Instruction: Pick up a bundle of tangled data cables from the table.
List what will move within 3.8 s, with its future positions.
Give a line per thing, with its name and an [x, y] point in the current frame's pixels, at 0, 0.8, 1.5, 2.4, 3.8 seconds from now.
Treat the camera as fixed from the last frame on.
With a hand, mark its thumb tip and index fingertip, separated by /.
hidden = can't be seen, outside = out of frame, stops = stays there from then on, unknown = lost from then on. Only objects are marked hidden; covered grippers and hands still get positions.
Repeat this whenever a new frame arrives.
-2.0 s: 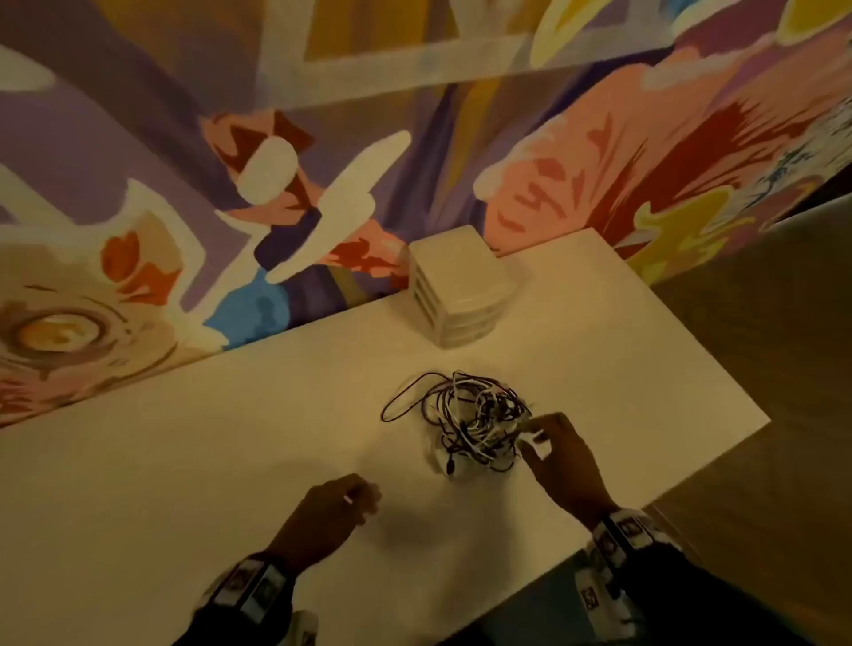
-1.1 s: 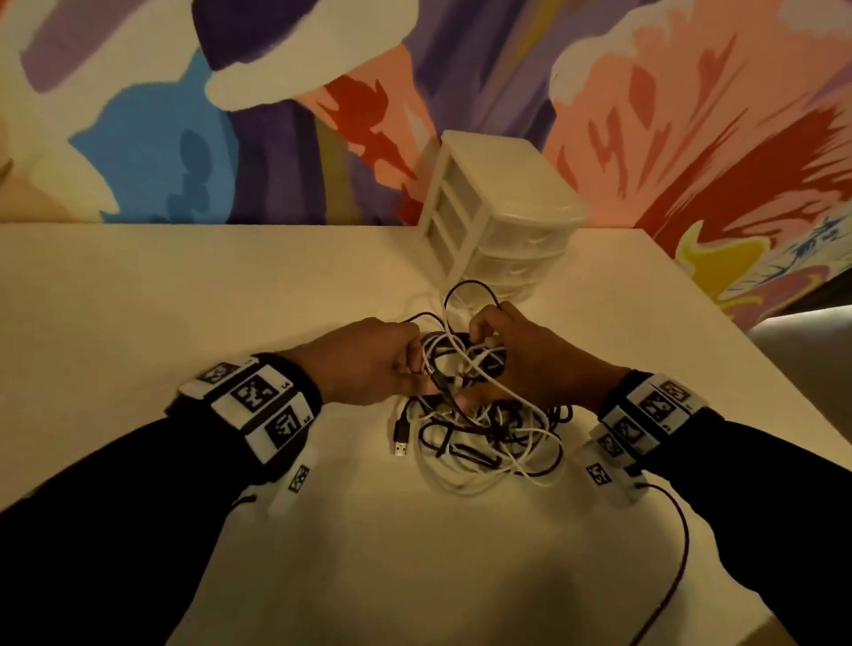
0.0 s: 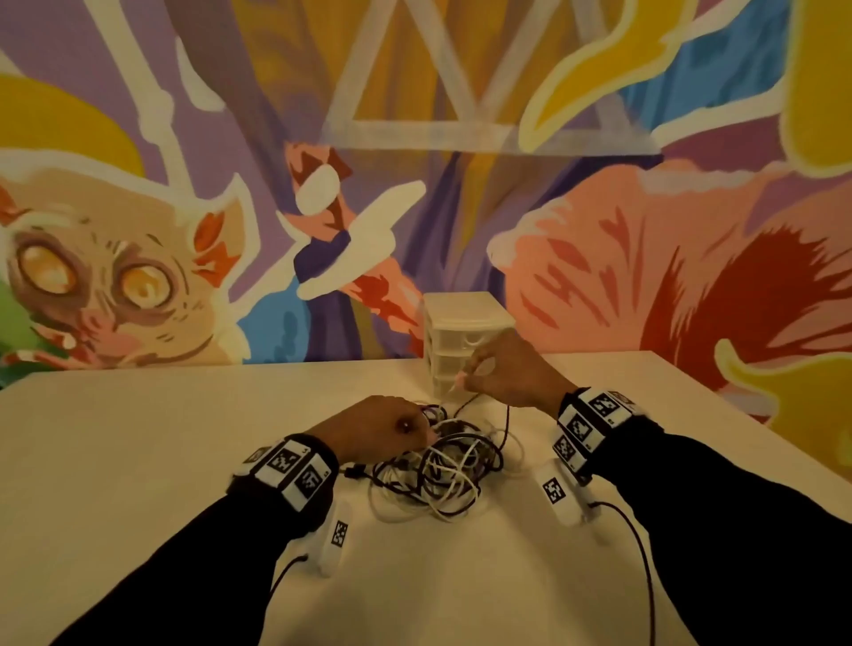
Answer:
tangled bundle of black and white cables: [442, 466] [451, 416] [446, 435] [462, 429] [458, 432]
pale pinkish-white data cable: [455, 393] [441, 303] [399, 291] [480, 337] [485, 328]
left hand: [434, 435]/[425, 439] [432, 324]/[435, 321] [389, 255]/[387, 263] [477, 353]/[469, 358] [455, 392]/[453, 391]
right hand: [451, 386]/[466, 386] [448, 252]/[450, 260] [463, 403]/[461, 406] [484, 311]/[480, 317] [521, 322]/[504, 330]

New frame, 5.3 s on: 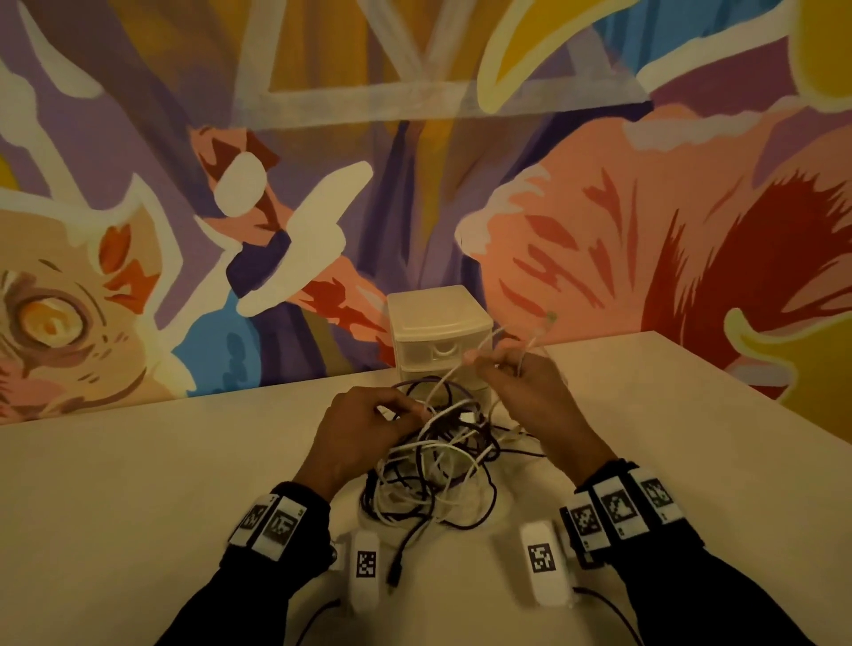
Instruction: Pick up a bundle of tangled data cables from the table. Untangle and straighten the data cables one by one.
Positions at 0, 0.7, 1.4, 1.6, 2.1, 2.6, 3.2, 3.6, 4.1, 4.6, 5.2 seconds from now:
tangled bundle of black and white cables: [434, 459] [418, 464] [426, 461] [430, 461] [425, 469] [409, 470] [444, 464] stops
pale pinkish-white data cable: [459, 369] [493, 367] [504, 337] [530, 325] [473, 355] [494, 336] [573, 307] [615, 299] [393, 325] [326, 430] [322, 453]
left hand: [424, 412]/[425, 414] [412, 394]/[411, 396] [428, 423]/[418, 417] [430, 428]/[421, 420] [382, 404]/[386, 404] [410, 383]/[413, 373] [430, 419]/[434, 415] [425, 404]/[424, 417] [226, 360]/[233, 372] [496, 446]/[483, 394] [268, 446]/[233, 479]
right hand: [474, 354]/[471, 366] [439, 374]/[445, 384] [469, 351]/[469, 366] [481, 339]/[479, 347] [437, 424]/[433, 433] [412, 425]/[409, 419] [460, 365]/[459, 366] [495, 339]/[494, 337] [528, 330]/[512, 344] [521, 261]/[482, 286] [533, 325]/[528, 344]

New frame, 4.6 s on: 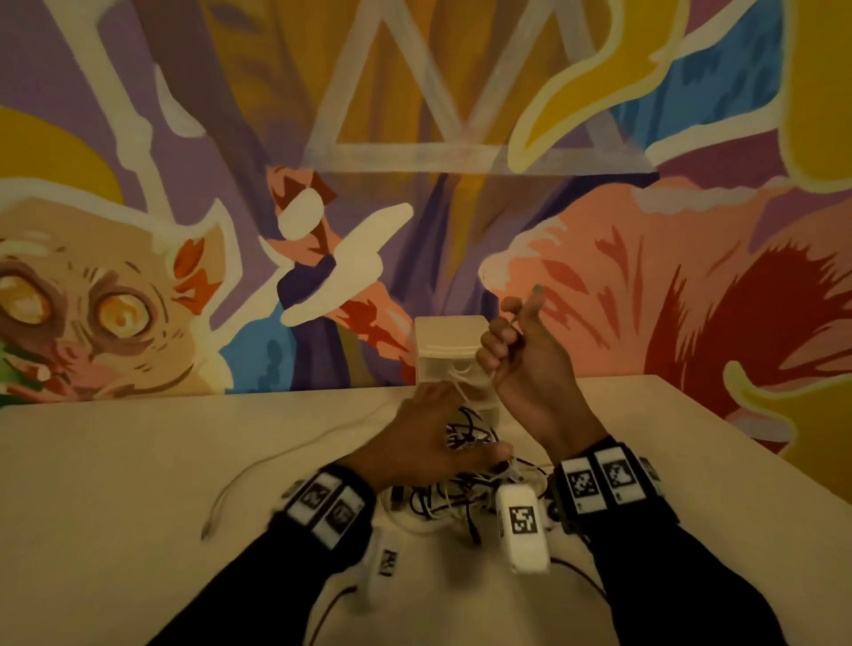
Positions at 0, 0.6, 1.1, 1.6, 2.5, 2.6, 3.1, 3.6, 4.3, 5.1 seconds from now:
tangled bundle of black and white cables: [455, 477] [455, 477] [449, 468] [441, 462] [454, 465] [453, 466] [462, 471] [447, 470] [462, 469] [462, 469]
pale pinkish-white data cable: [366, 420] [360, 439] [359, 573] [364, 584] [395, 563] [400, 556] [414, 556] [425, 569] [389, 572] [420, 564]
purple data cable: hidden hidden hidden [398, 409] [452, 387] [454, 397] [493, 392] [431, 380] [497, 320] [500, 341]
left hand: [507, 446]/[497, 406] [320, 426]/[287, 452] [398, 429]/[383, 466] [395, 378]/[393, 381] [427, 406]/[440, 408] [435, 414]/[445, 418] [437, 418]/[444, 418] [425, 383]/[424, 367] [476, 380]/[474, 383] [481, 305]/[474, 306]
right hand: [537, 296]/[504, 313] [544, 351]/[538, 367] [452, 406]/[458, 423] [441, 374]/[440, 387] [483, 370]/[477, 395] [485, 373]/[468, 392] [573, 332]/[562, 353] [440, 397]/[445, 409] [538, 331]/[516, 339] [489, 378]/[485, 373]

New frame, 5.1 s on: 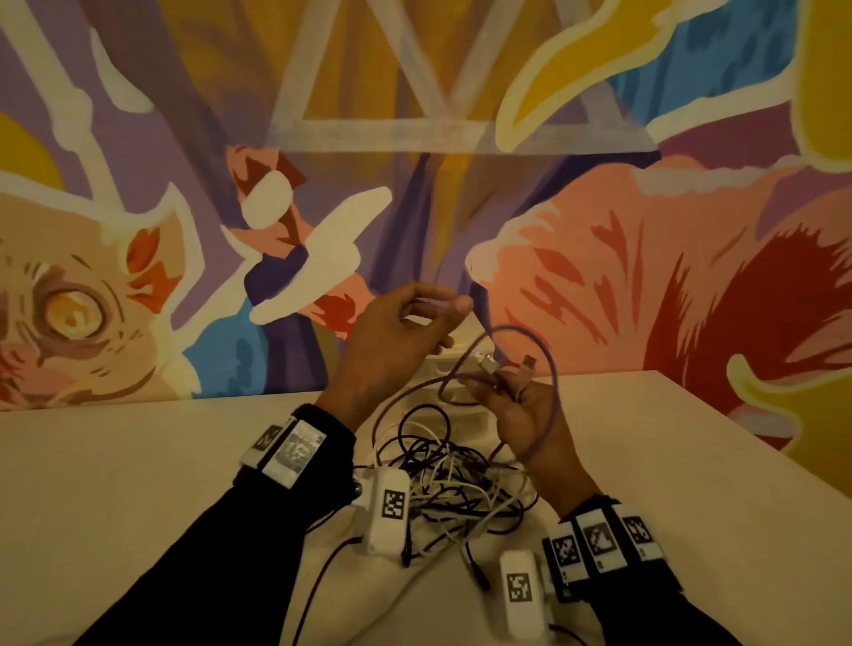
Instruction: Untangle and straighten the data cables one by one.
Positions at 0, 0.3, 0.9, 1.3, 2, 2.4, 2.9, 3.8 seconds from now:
tangled bundle of black and white cables: [450, 482] [450, 482] [450, 482] [450, 482] [450, 482] [450, 482] [440, 494] [433, 494]
pale pinkish-white data cable: [393, 602] [391, 597] [331, 640] [326, 643] [415, 408] [292, 399] [311, 605] [193, 510]
purple data cable: [486, 340] [467, 380] [459, 364] [430, 309] [445, 398] [356, 405] outside [125, 617]
left hand: [461, 300]/[454, 300] [433, 382]/[432, 407] [443, 372]/[444, 375] [227, 306]/[232, 331] [445, 412]/[441, 423] [236, 358]/[171, 398] [398, 481]/[378, 500] [390, 475]/[372, 486]
right hand: [473, 382]/[468, 376] [496, 383]/[493, 361] [486, 351]/[475, 362] [552, 342]/[548, 362] [608, 307]/[590, 305] [589, 352]/[582, 361] [502, 384]/[490, 412] [475, 431]/[461, 454]

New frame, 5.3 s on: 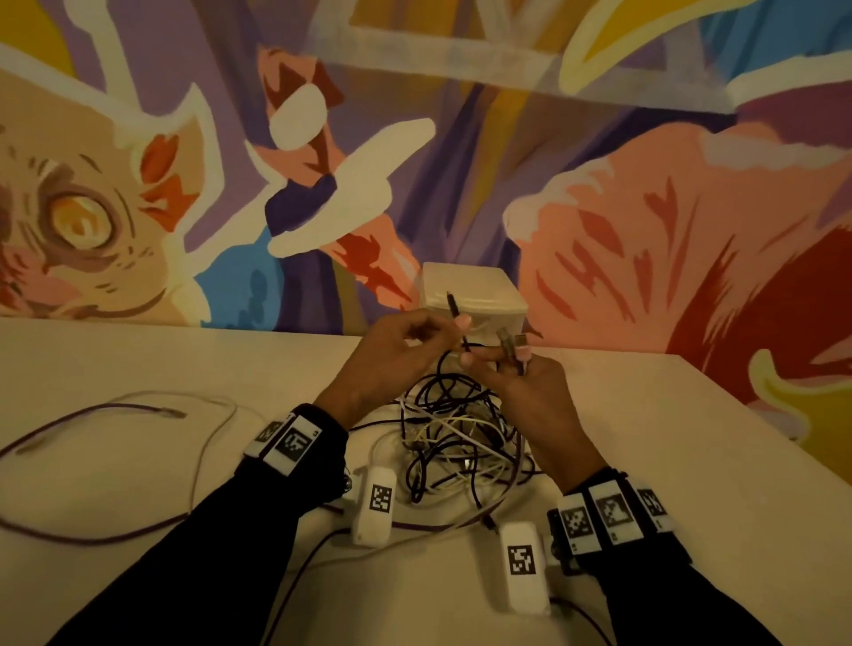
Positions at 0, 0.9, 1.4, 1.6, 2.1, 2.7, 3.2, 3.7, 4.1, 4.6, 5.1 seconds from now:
tangled bundle of black and white cables: [455, 437] [464, 436] [467, 438] [473, 436] [474, 431] [538, 447] stops
pale pinkish-white data cable: [202, 459] [235, 414] [210, 455] [212, 454] [242, 405] [270, 435] [264, 444] [378, 556] [374, 565] [359, 549] [354, 547]
purple data cable: [146, 530] [126, 537] [152, 527] [162, 523] [395, 508] [389, 505] [145, 418] [335, 507] [334, 507] [314, 508] [325, 514]
black data cable: [462, 340] [449, 357] [460, 351] [468, 358] [537, 330] [558, 322] [569, 382] [519, 345] [522, 303] [538, 296] [500, 313]
left hand: [460, 326]/[463, 336] [452, 378]/[442, 377] [454, 372]/[456, 376] [457, 372]/[465, 363] [441, 369]/[444, 359] [570, 321]/[574, 350] [563, 418]/[559, 421] [509, 340]/[516, 333] [504, 329]/[499, 335] [452, 322]/[458, 332] [491, 330]/[468, 284]
right hand: [469, 359]/[472, 350] [485, 376]/[494, 395] [477, 361]/[472, 398] [484, 345]/[480, 356] [608, 302]/[605, 324] [614, 315]/[625, 337] [624, 316]/[607, 324] [549, 324]/[570, 346] [557, 330]/[547, 334] [602, 316]/[589, 319] [517, 335]/[518, 345]

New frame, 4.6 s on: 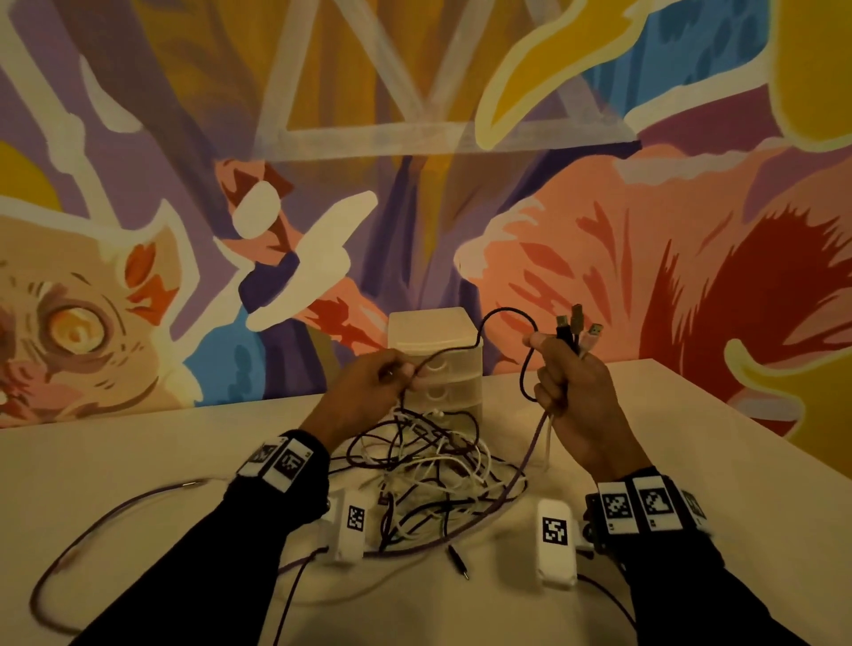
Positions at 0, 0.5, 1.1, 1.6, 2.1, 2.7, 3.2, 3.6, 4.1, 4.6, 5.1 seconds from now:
pale pinkish-white data cable: [339, 599] [334, 598] [323, 608] [321, 617] [398, 586] [402, 589] [325, 618] [318, 623] [358, 590] [322, 619] [323, 615]
purple data cable: [293, 565] [303, 570] [282, 578] [82, 633] [91, 634] [98, 634] [294, 571] [293, 569] [282, 579] [284, 577] [288, 575]
black data cable: [479, 333] [445, 354] [476, 358] [486, 360] [473, 329] [445, 329] [414, 312] [451, 306] [485, 356] [442, 301] [409, 278]
left hand: [410, 368]/[417, 375] [439, 371]/[414, 333] [441, 424]/[435, 422] [453, 421]/[439, 419] [435, 402]/[434, 406] [406, 391]/[421, 396] [351, 342]/[361, 343] [402, 353]/[400, 347] [416, 395]/[413, 395] [398, 367]/[399, 378] [344, 329]/[350, 331]
right hand: [534, 342]/[526, 346] [462, 372]/[467, 381] [520, 338]/[526, 360] [453, 382]/[458, 388] [475, 373]/[481, 400] [453, 410]/[449, 395] [445, 415]/[463, 436] [501, 341]/[479, 372] [577, 313]/[547, 314] [449, 424]/[447, 413] [470, 381]/[479, 405]

